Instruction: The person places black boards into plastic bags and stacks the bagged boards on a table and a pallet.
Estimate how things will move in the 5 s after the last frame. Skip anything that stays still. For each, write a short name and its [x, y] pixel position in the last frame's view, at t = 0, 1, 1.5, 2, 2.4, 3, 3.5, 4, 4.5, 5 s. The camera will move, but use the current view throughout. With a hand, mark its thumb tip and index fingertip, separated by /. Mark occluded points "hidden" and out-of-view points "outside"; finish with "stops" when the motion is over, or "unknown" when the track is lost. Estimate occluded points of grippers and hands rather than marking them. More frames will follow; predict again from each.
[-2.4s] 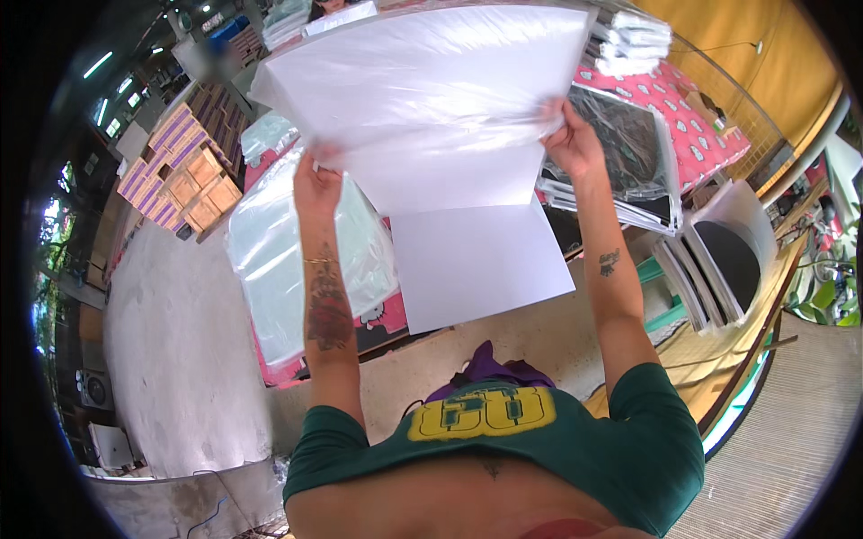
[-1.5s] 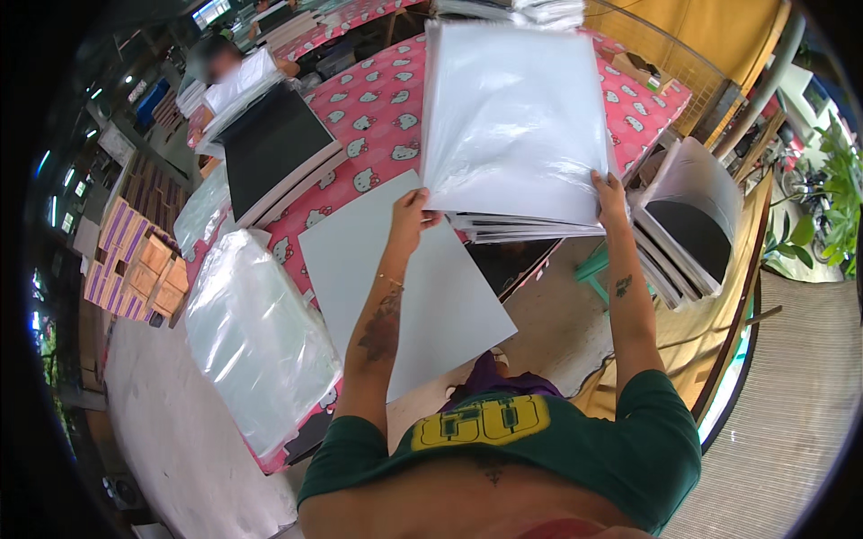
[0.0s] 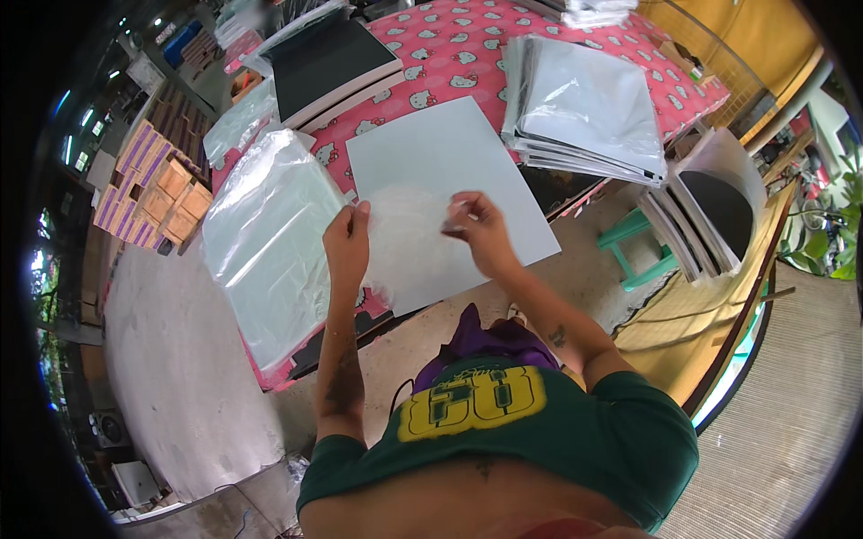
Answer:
black-and-white board: [442, 189] [442, 189] [442, 189] [442, 189] [442, 189] [442, 189] [442, 189] [457, 207] [420, 126] [385, 61]
clear plastic bag: [405, 243] [490, 220] [450, 242] [511, 257] [516, 245] [460, 266] [481, 296] [488, 299] [426, 70] [383, 52]
left hand: [354, 204]/[346, 229] [379, 220]/[381, 203] [288, 258]/[310, 262] [374, 296]/[369, 287] [390, 311]/[404, 296] [329, 265]/[357, 258] [406, 321]/[395, 304] [403, 330]/[394, 310] [229, 157]/[221, 127] [297, 159]/[304, 155]
right hand: [456, 208]/[455, 200] [592, 142]/[578, 123] [577, 207]/[587, 222] [624, 149]/[593, 141] [590, 163]/[572, 164] [565, 253]/[547, 242] [560, 258]/[557, 230] [571, 263]/[569, 240] [634, 104]/[612, 70] [505, 103]/[500, 101]

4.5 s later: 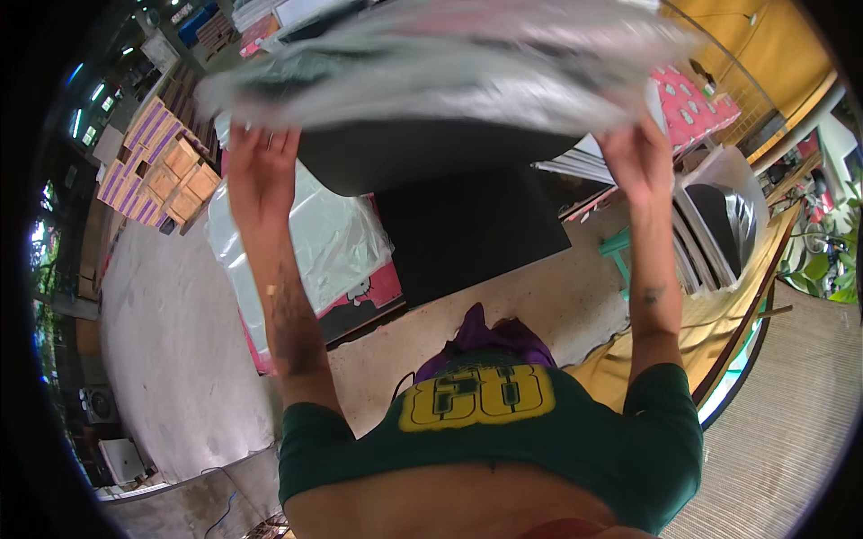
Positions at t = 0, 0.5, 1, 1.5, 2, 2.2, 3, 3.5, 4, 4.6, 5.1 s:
black-and-white board: [438, 121] [403, 47] [406, 42] [447, 59] [574, 68] [598, 95] [606, 99] [621, 96] [593, 111] stops
clear plastic bag: [452, 67] [404, 50] [407, 40] [447, 68] [563, 53] [579, 80] [603, 85] [621, 91] [595, 96] stops
clear plastic bag: hidden hidden hidden hidden hidden hidden hidden hidden [294, 218] [292, 242] [393, 222]
left hand: [249, 136]/[243, 107] [310, 147]/[317, 143] [272, 22]/[271, 16] [379, 159]/[381, 165] [528, 95]/[527, 89] [542, 113]/[534, 120] [530, 107]/[527, 93] [561, 130]/[554, 124] [351, 243]/[336, 239] [338, 252]/[334, 250] [229, 298]/[229, 302]
right hand: [645, 115]/[626, 80] [519, 105]/[514, 103] outside [531, 163]/[530, 156] [641, 130]/[622, 129] [640, 130]/[633, 132] [642, 145]/[639, 138] [650, 150]/[649, 158] [543, 198]/[544, 185] [350, 234]/[345, 236] [542, 146]/[526, 148]

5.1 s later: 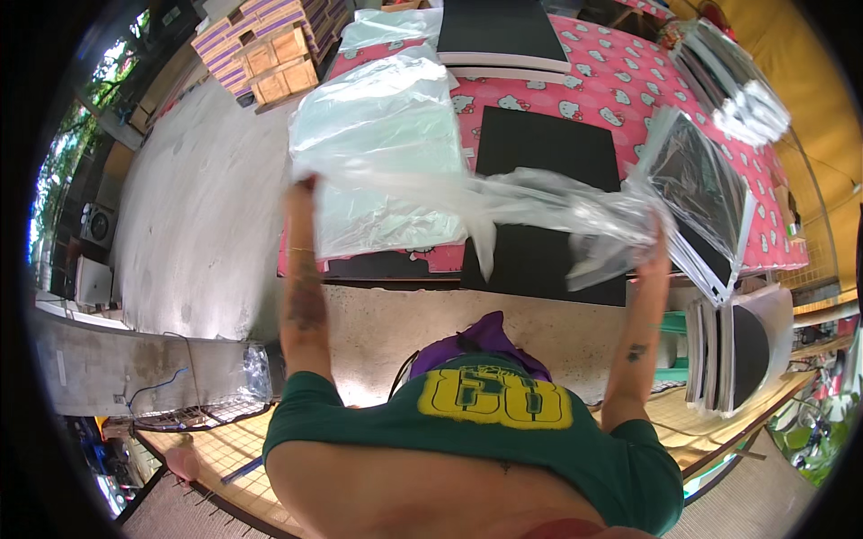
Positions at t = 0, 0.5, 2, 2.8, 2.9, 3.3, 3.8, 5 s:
black-and-white board: [546, 195] [546, 195] [546, 195] [546, 195] [546, 195] [575, 239] [601, 88] [708, 205]
clear plastic bag: [499, 202] [567, 215] [543, 243] [541, 310] [554, 299] [593, 278] [609, 82] [708, 205]
left hand: [311, 179]/[308, 183] [543, 215]/[538, 212] [441, 143]/[466, 159] [464, 285]/[461, 269] [470, 292]/[466, 275] [416, 185]/[410, 152] [491, 131]/[495, 129] [364, 212]/[362, 196]
right hand: [658, 214]/[644, 208] [570, 226]/[563, 218] [639, 306]/[629, 293] [620, 319]/[631, 303] [621, 320]/[633, 304] [744, 289]/[733, 253] [667, 194]/[665, 192] [700, 262]/[699, 261]

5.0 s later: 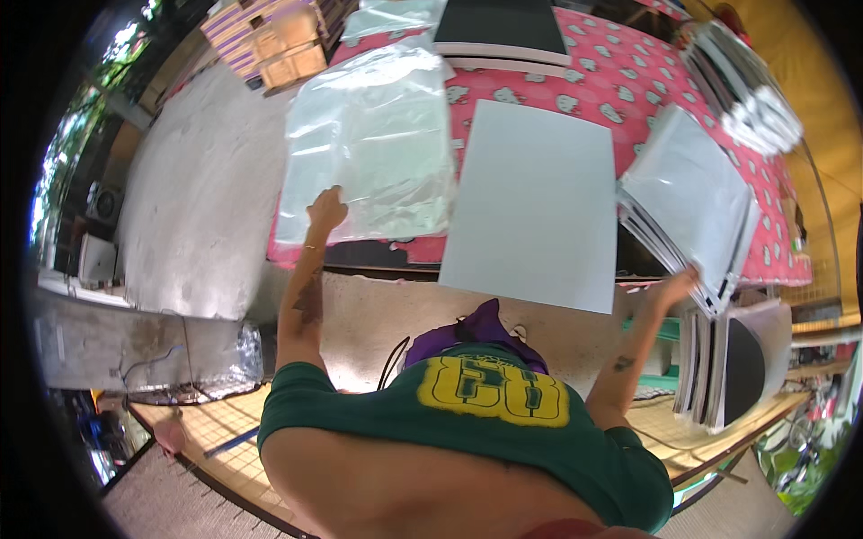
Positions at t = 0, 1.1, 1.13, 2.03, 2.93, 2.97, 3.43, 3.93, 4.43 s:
black-and-white board: [535, 202] [535, 202] [535, 202] [535, 202] [535, 202] [535, 202] [535, 202] [535, 202] [544, 250]
clear plastic bag: [367, 148] [498, 190] [502, 191] [579, 190] [584, 310] [586, 311] [503, 306] [521, 310] [541, 294]
left hand: [339, 204]/[338, 188] [430, 141]/[426, 143] [436, 142]/[434, 144] [469, 168]/[485, 156] [479, 253]/[480, 273] [482, 281]/[477, 288] [405, 263]/[417, 259] [438, 281]/[438, 264] [407, 239]/[415, 216]
right hand: [688, 259]/[688, 258] [591, 211]/[579, 203] [592, 211]/[580, 201] [670, 242]/[678, 239] [701, 259]/[674, 251] [697, 263]/[670, 254] [599, 348]/[596, 332] [606, 324]/[621, 304] [673, 320]/[673, 286]

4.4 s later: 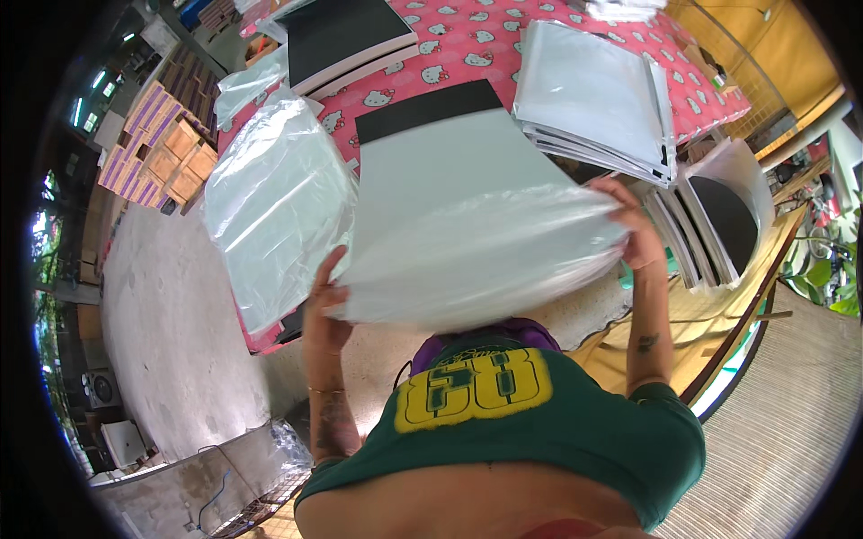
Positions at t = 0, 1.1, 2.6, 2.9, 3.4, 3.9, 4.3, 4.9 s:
black-and-white board: [465, 216] [590, 67] [599, 98] stops
clear plastic bag: [479, 256] [596, 54] [602, 83] stops
clear plastic bag: hidden hidden [390, 190] [414, 188] [426, 187] [447, 230] [444, 99] [475, 207]
left hand: [336, 278]/[335, 253] [472, 117]/[475, 118] [175, 238]/[172, 238] [305, 227]/[301, 217] [362, 184]/[363, 181] [415, 204]/[418, 156] [337, 213]/[314, 195] [392, 259]/[403, 259]
right hand: [618, 208]/[601, 177] [647, 142]/[654, 138] [571, 137]/[557, 133] [470, 166]/[469, 132] [498, 172]/[468, 152] [495, 217]/[495, 204] [572, 175]/[586, 169] [578, 208]/[555, 200]

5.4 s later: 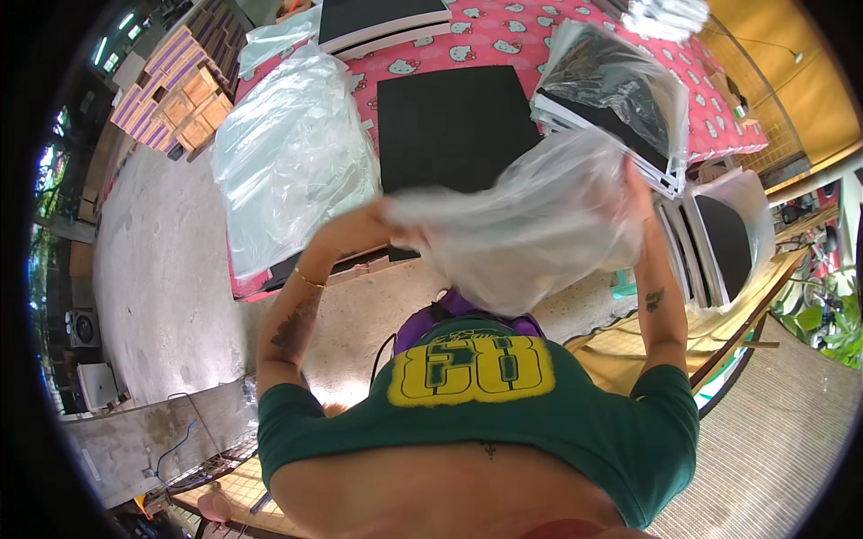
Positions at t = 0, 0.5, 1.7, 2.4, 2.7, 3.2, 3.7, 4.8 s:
black-and-white board: [458, 148] [458, 148] [457, 30] [551, 33] [645, 59] [640, 81] [640, 91] [611, 97]
clear plastic bag: [526, 229] [456, 265] outside [556, 24] [647, 58] [644, 79] [644, 89] [611, 97]
clear plastic bag: hidden hidden hidden hidden hidden [311, 139] [311, 139] [348, 185]
left hand: [406, 218]/[416, 220] [341, 233]/[357, 226] [301, 40]/[304, 32] [447, 69]/[449, 74] [517, 71]/[514, 62] [556, 97]/[561, 77] [564, 119]/[559, 102] [374, 178]/[368, 187]
right hand: [619, 178]/[593, 182] [568, 301]/[540, 287] [645, 38]/[635, 23] [616, 124]/[615, 124] [678, 129]/[678, 129] [672, 136]/[670, 143] [652, 184]/[670, 169] [423, 198]/[414, 195]

